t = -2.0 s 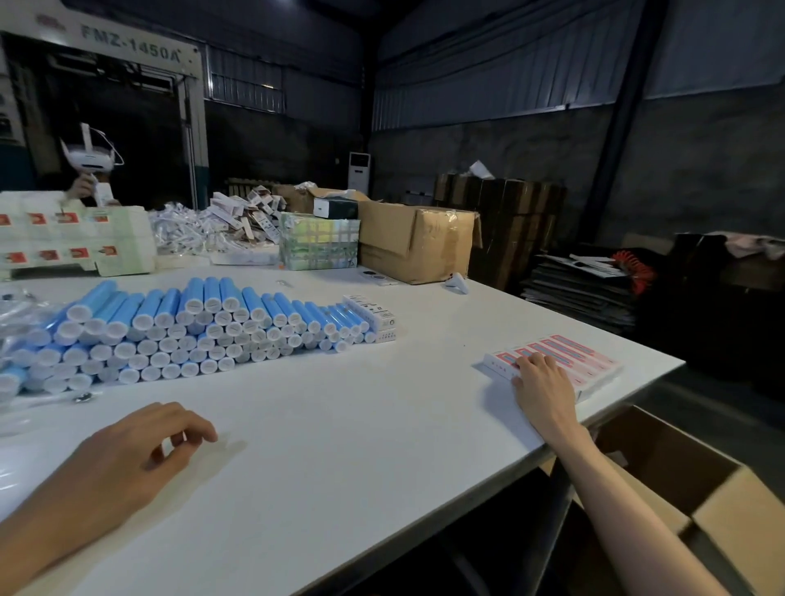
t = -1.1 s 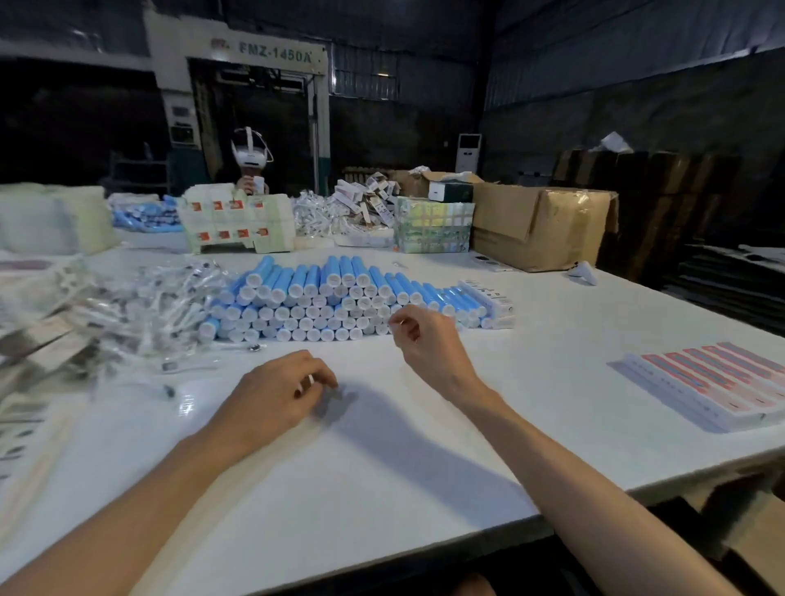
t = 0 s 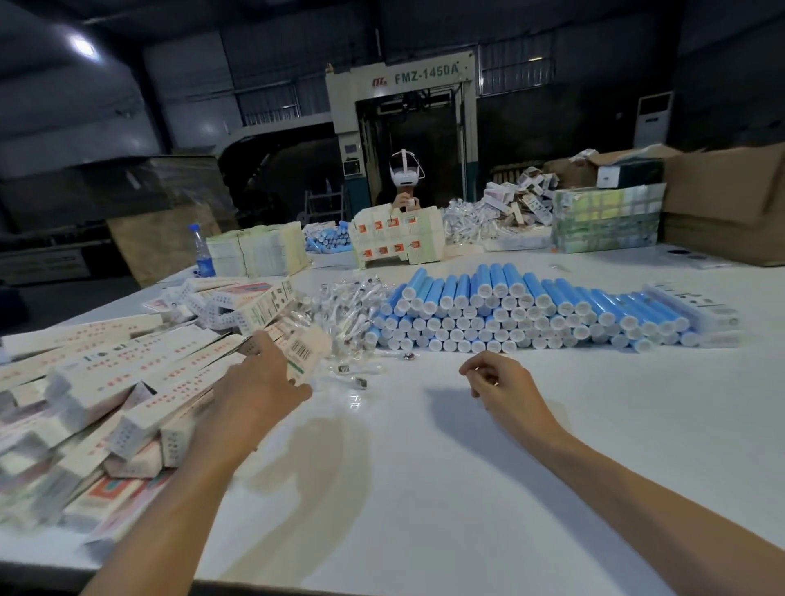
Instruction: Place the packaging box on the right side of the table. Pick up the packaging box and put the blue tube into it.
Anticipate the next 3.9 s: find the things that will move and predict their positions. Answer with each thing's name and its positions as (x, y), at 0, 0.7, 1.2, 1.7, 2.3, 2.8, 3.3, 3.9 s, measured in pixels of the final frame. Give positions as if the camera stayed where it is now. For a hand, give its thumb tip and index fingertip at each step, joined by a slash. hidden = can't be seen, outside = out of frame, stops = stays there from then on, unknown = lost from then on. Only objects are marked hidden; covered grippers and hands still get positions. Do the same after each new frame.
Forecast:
white and pink packaging box: (294, 355) (409, 354) (412, 350) (415, 356) (420, 366) (413, 365) (333, 343) (332, 340)
blue tube: hidden hidden (507, 275) (476, 217) (437, 255) (421, 285) hidden hidden
left hand: (306, 385)/(263, 342) (404, 333)/(403, 324) (413, 331)/(412, 323) (423, 341)/(411, 322) (431, 342)/(424, 325) (424, 333)/(418, 323) (329, 322)/(327, 316) (319, 324)/(322, 314)
right hand: (474, 377)/(464, 378) (533, 266)/(536, 282) (520, 275)/(520, 275) (460, 237)/(508, 186) (427, 269)/(443, 196) (419, 290)/(418, 265) (378, 370)/(369, 360) (417, 347)/(408, 347)

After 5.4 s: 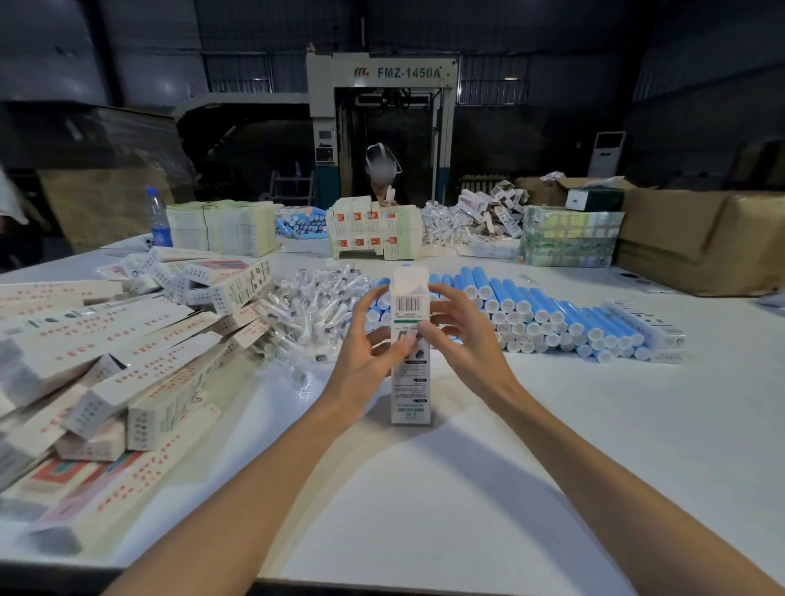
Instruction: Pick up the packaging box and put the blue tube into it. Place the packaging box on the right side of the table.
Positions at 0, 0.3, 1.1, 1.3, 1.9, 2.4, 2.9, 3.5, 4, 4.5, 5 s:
white and pink packaging box: (411, 349) (413, 351) (410, 363) (409, 363) (409, 364) (410, 364) (410, 367) (418, 364) (625, 393) outside outside
left hand: (417, 333)/(393, 290) (420, 335)/(402, 289) (420, 340)/(406, 298) (424, 339)/(405, 295) (421, 342)/(394, 296) (423, 340)/(398, 293) (420, 339)/(398, 301) (413, 340)/(390, 305) (451, 396)/(465, 381) (439, 403)/(453, 393) (418, 404)/(425, 401)
right hand: (420, 323)/(426, 290) (422, 325)/(421, 298) (428, 285)/(430, 286) (426, 283)/(425, 288) (421, 291)/(418, 293) (422, 302)/(417, 299) (424, 311)/(416, 297) (429, 348)/(406, 352) (621, 401)/(620, 375) outside outside

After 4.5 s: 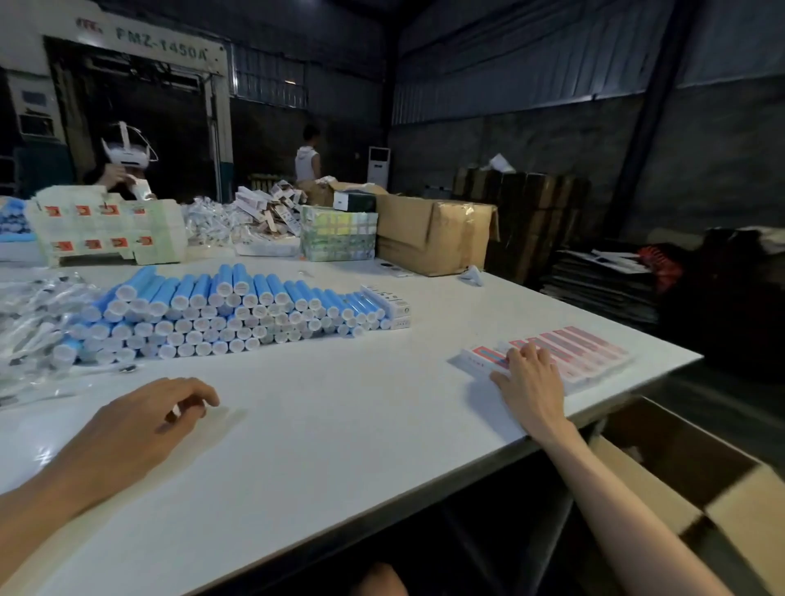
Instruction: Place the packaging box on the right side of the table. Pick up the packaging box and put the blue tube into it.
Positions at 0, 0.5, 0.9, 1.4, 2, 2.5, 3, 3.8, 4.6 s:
white and pink packaging box: (503, 371) (520, 364) (514, 372) hidden hidden hidden hidden hidden hidden
white and pink packaging box: hidden hidden hidden hidden hidden hidden outside (47, 392) (72, 375)
left hand: (193, 411)/(207, 396) (176, 420)/(187, 415) (185, 409)/(200, 406) (128, 396)/(145, 387) outside outside outside (75, 321)/(64, 324) (73, 347)/(62, 330)
right hand: (499, 374)/(513, 363) (511, 366)/(526, 353) (399, 326)/(401, 337) (167, 376)/(160, 385) (172, 374)/(163, 382) (170, 375)/(163, 386) (172, 375)/(163, 383) (247, 263)/(252, 271) (250, 269)/(256, 265)

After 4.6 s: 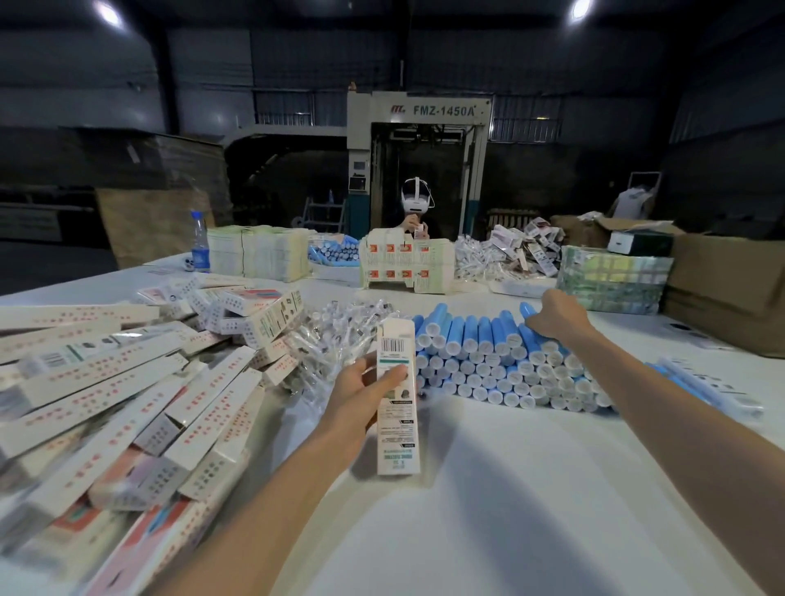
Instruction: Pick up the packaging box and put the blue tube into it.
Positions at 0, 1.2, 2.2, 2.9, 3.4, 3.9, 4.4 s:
white and pink packaging box: (397, 398) (400, 396) (410, 402) (453, 439) (448, 430) (449, 432) (454, 446)
left hand: (403, 375)/(396, 357) (419, 369)/(406, 344) (412, 383)/(398, 362) (477, 410)/(448, 374) (465, 401)/(440, 368) (467, 400)/(442, 349) (471, 411)/(455, 366)
right hand: (538, 321)/(547, 319) (421, 332)/(431, 320) (460, 394)/(456, 400) (456, 328)/(459, 312) (481, 361)/(478, 344) (464, 386)/(465, 348) (490, 362)/(472, 367)

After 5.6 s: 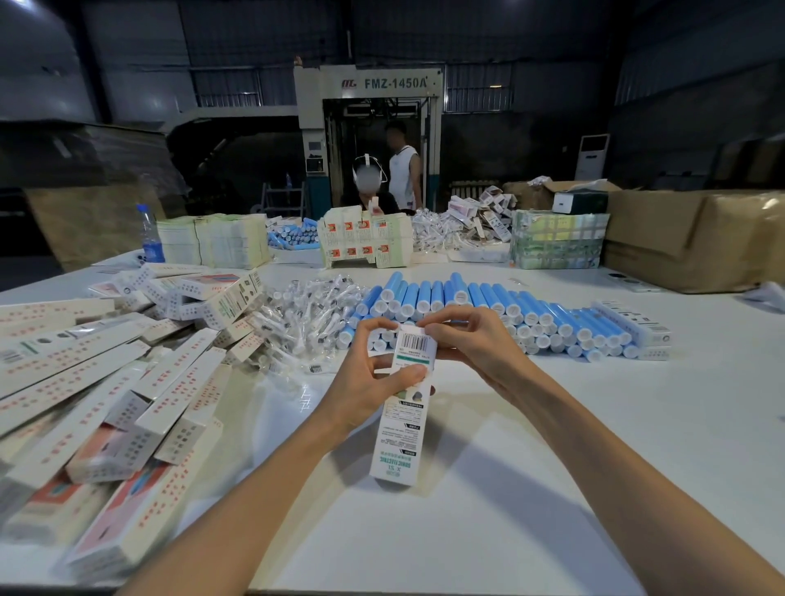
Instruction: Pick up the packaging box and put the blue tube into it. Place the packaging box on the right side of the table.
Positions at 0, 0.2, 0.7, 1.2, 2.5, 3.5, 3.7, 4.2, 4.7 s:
white and pink packaging box: (405, 404) (404, 409) (399, 400) (397, 402) outside outside outside hidden hidden
left hand: (422, 370)/(396, 331) (423, 372)/(403, 324) (412, 362)/(399, 325) (414, 359)/(397, 327) (422, 406)/(441, 410) (414, 408)/(432, 417) (407, 398)/(423, 403) (228, 329)/(197, 309) (204, 344)/(175, 356)
right hand: (425, 329)/(418, 329) (427, 335)/(419, 334) (415, 342)/(407, 324) (414, 341)/(405, 329) outside (590, 371)/(585, 371) (463, 368)/(454, 371) (425, 385)/(414, 386) (422, 387)/(412, 391)

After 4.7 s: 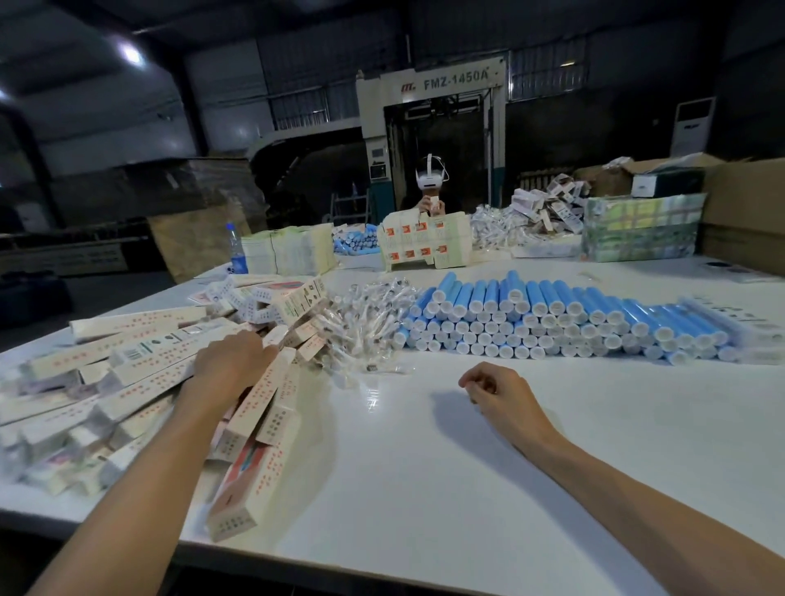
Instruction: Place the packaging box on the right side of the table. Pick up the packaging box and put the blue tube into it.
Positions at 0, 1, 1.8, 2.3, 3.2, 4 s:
white and pink packaging box: hidden (412, 347) (425, 361) (437, 364) (371, 362) (374, 349)
blue tube: hidden hidden (511, 246) (481, 257) hidden hidden
left hand: (273, 344)/(250, 355) (434, 327)/(416, 321) (431, 350)/(427, 341) (453, 353)/(444, 334) (373, 338)/(372, 334) (372, 336)/(368, 324)
right hand: (473, 387)/(461, 391) (504, 334)/(493, 328) (515, 257)/(513, 264) (472, 260)/(526, 200) (437, 320)/(430, 309) (448, 342)/(450, 338)

